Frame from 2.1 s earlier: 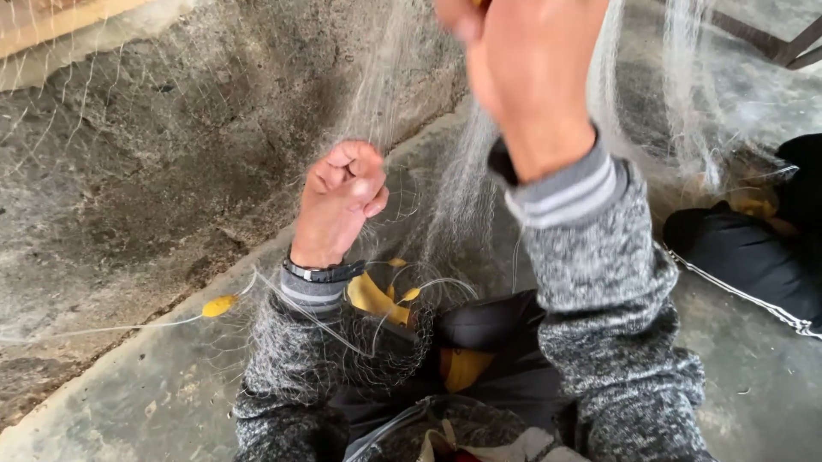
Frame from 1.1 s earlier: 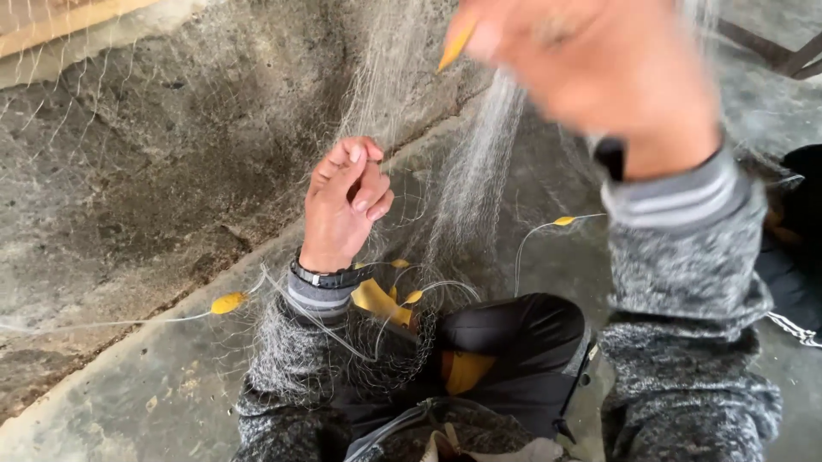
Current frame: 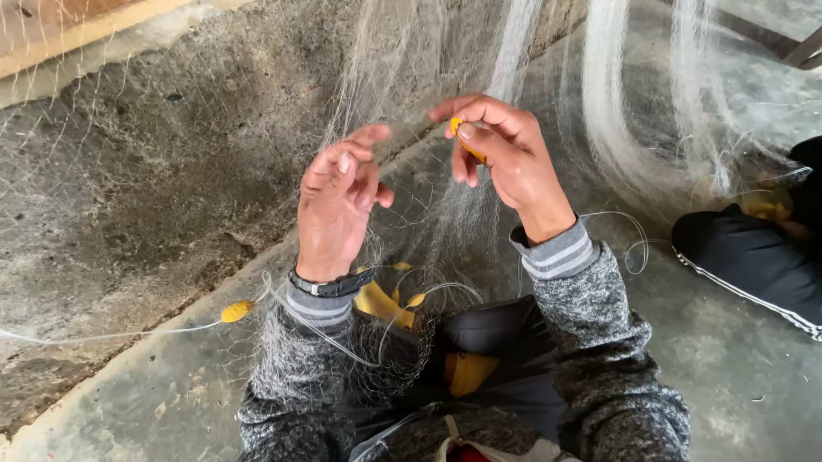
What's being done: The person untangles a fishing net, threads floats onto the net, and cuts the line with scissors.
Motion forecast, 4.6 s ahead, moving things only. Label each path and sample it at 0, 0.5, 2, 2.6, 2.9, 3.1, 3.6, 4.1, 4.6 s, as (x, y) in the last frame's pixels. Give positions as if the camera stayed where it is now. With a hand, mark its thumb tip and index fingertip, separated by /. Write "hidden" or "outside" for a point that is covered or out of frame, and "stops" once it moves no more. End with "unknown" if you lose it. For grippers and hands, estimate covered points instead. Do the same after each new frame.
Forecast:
yellow netting needle: (467, 139) (497, 141) (435, 163) (452, 153) (436, 184) (429, 178) (477, 171) (463, 181) (372, 101)
clear nylon fishing net: (363, 154) (364, 155) (359, 155) (363, 159) (358, 155) (358, 156) (348, 156) (345, 156) (333, 140)
left hand: (346, 156)/(366, 156) (351, 155)/(368, 155) (320, 150)/(340, 149) (356, 159)/(370, 130) (350, 154)/(358, 138) (345, 150)/(351, 141) (320, 155)/(324, 151) (334, 161)/(328, 134) (338, 138)/(334, 138)
right hand: (463, 129)/(453, 131) (507, 142)/(494, 132) (430, 161)/(424, 168) (453, 148)/(438, 156) (406, 189)/(404, 158) (385, 177)/(385, 158) (425, 166)/(421, 166) (407, 165)/(403, 175) (319, 100)/(325, 114)

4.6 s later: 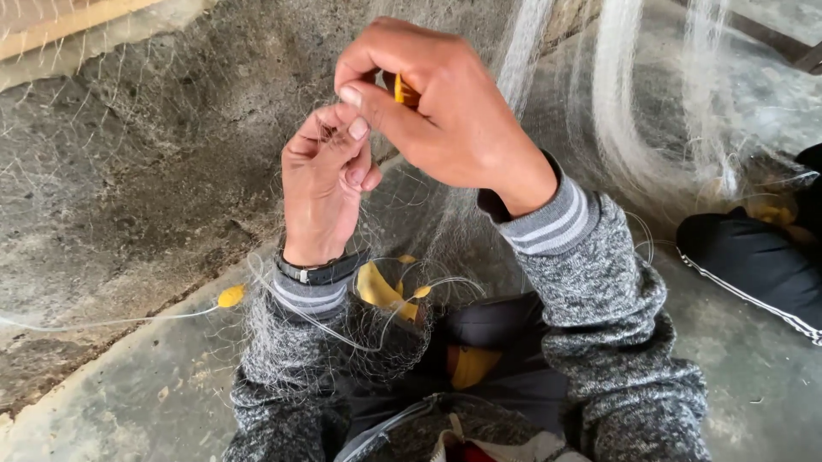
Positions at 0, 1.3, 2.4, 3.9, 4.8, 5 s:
yellow netting needle: (402, 89) (426, 116) (435, 92) (402, 135) (496, 221) (518, 245)
clear nylon fishing net: (357, 128) (364, 132) (374, 135) (378, 137) stops
left hand: (359, 127)/(356, 126) (357, 125)/(358, 130) (373, 127)/(371, 133) (375, 135)/(378, 139) (366, 129)/(386, 113) (371, 130)/(388, 115)
right hand: (349, 86)/(355, 101) (410, 111)/(411, 112) (450, 83)/(442, 74) (411, 123)/(400, 123) (474, 216)/(451, 216) (495, 238)/(462, 229)

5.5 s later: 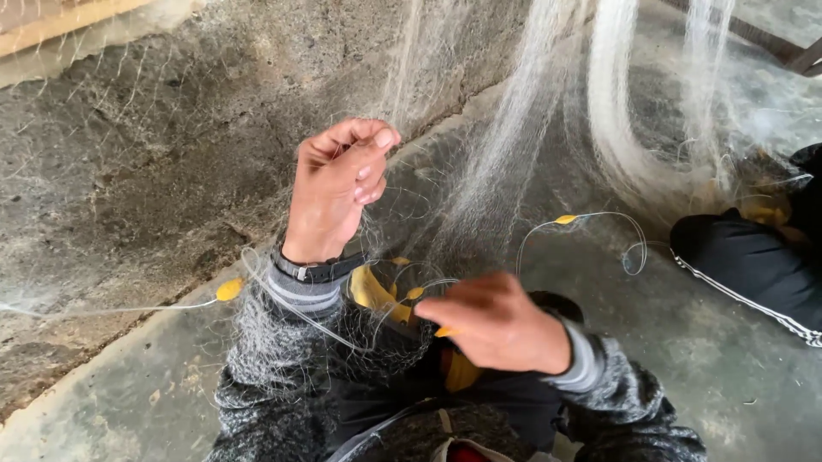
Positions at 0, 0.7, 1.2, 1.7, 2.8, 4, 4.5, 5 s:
yellow netting needle: (446, 332) (441, 341) (455, 200) (470, 216) (487, 207) (445, 300) (470, 209) (402, 176)
clear nylon fishing net: (388, 141) (394, 146) (387, 157) (375, 167) (357, 182) (340, 187) (339, 190) (335, 192)
left hand: (388, 135)/(396, 133) (396, 140)/(400, 147) (355, 138)/(378, 121) (309, 159)/(343, 166) (291, 191)/(318, 216) (331, 213)/(320, 214) (316, 213)/(315, 208) (306, 212)/(317, 208)
right hand: (446, 310)/(413, 309) (439, 318)/(403, 318) (417, 214)/(414, 202) (435, 221)/(435, 216) (453, 206)/(446, 186) (421, 294)/(389, 264) (464, 216)/(432, 199) (415, 174)/(393, 169)

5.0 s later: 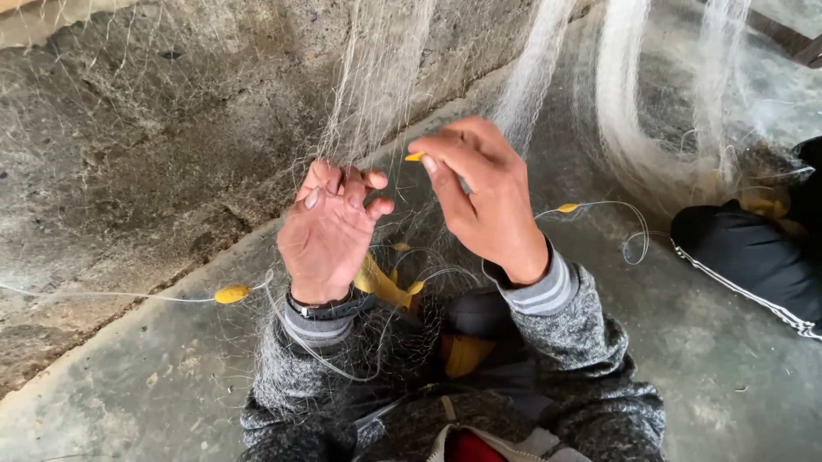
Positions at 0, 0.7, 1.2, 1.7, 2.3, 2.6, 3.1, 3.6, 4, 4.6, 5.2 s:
yellow netting needle: (419, 157) (388, 313) (349, 437) (369, 357) (440, 189) (434, 186) (419, 173) (633, 222) (545, 164) (392, 127) (392, 135)
clear nylon fishing net: (347, 173) (346, 166) (361, 164) (374, 165) (371, 165) (372, 164) (371, 160) (361, 159) (362, 154) (360, 158) (339, 160)
left hand: (317, 194)/(328, 190) (330, 188)/(336, 188) (358, 180)/(347, 186) (383, 188)/(364, 180) (378, 188)/(356, 183) (379, 188)/(358, 184) (380, 183)/(359, 180) (356, 178)/(349, 178) (359, 175)/(348, 176) (370, 181)/(348, 174) (325, 183)/(333, 174)
right hand: (433, 155)/(410, 149) (391, 305)/(373, 298) (354, 455)/(329, 449) (365, 367)/(355, 357) (435, 181)/(429, 154) (429, 179)/(426, 151) (411, 175)/(397, 157) (651, 208)/(636, 201) (565, 163)/(548, 160) (409, 101)/(390, 123) (387, 126)/(403, 147)

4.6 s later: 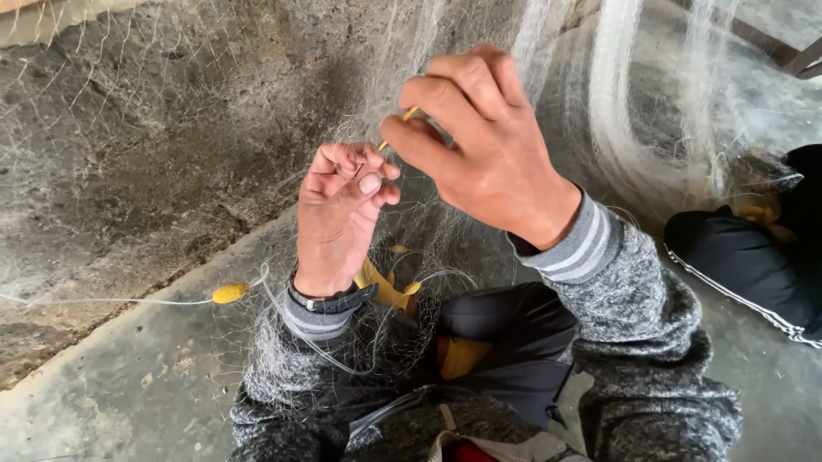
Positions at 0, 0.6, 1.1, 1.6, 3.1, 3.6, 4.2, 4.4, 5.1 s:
yellow netting needle: (399, 126) (399, 134) (451, 130) hidden (752, 238) (514, 184) (600, 125) (595, 91) (565, 19)
clear nylon fishing net: (366, 157) (346, 158) (347, 151) (350, 157) (354, 150) stops
left hand: (375, 179)/(354, 172) (332, 179)/(340, 172) (327, 173)/(339, 170) (325, 160)/(343, 166) (321, 156)/(344, 167) (321, 156)/(343, 168) (342, 161)/(355, 150) (340, 161)/(356, 154) (335, 166)/(350, 156)
right hand: (417, 100)/(397, 122) (394, 124)/(409, 145) (480, 121)/(460, 118) (380, 99)/(392, 133) (724, 257)/(653, 268) (474, 184)/(460, 179) (531, 111)/(510, 114) (534, 64)/(511, 70) outside/(578, 50)

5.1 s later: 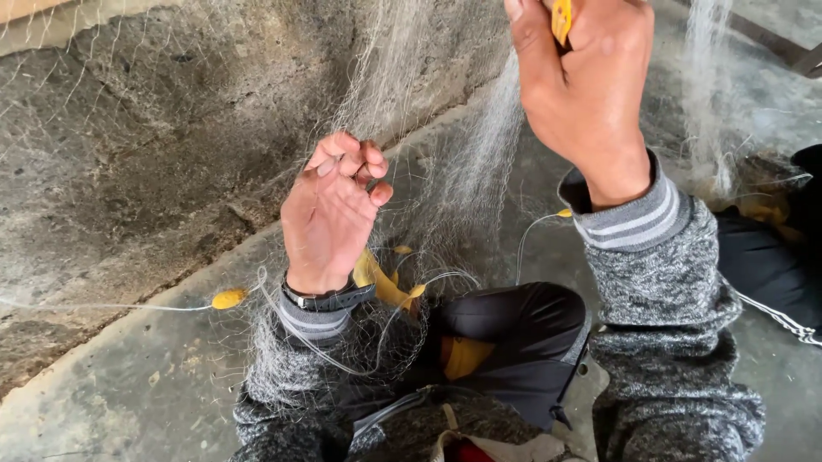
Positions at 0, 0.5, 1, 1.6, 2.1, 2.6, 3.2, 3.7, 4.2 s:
yellow netting needle: (561, 21) (545, 41) (539, 39) (492, 57) (483, 79) (442, 107) (412, 126) stops
clear nylon fishing net: (360, 149) (352, 144) (367, 150) (373, 149) (375, 145) (376, 139) (381, 140) (378, 143) (375, 143)
left hand: (337, 167)/(351, 156) (327, 158)/(334, 157) (359, 160)/(365, 154) (390, 151)/(383, 132) (387, 144)/(384, 139) (377, 140)/(375, 142) stops
right hand: outside/(574, 50) (505, 5)/(488, 10) (498, 6)/(479, 14) (452, 7)/(432, 15) (460, 22)/(433, 40) outside/(518, 43) (426, 125)/(412, 119) (426, 130)/(412, 122) (413, 132)/(415, 116)

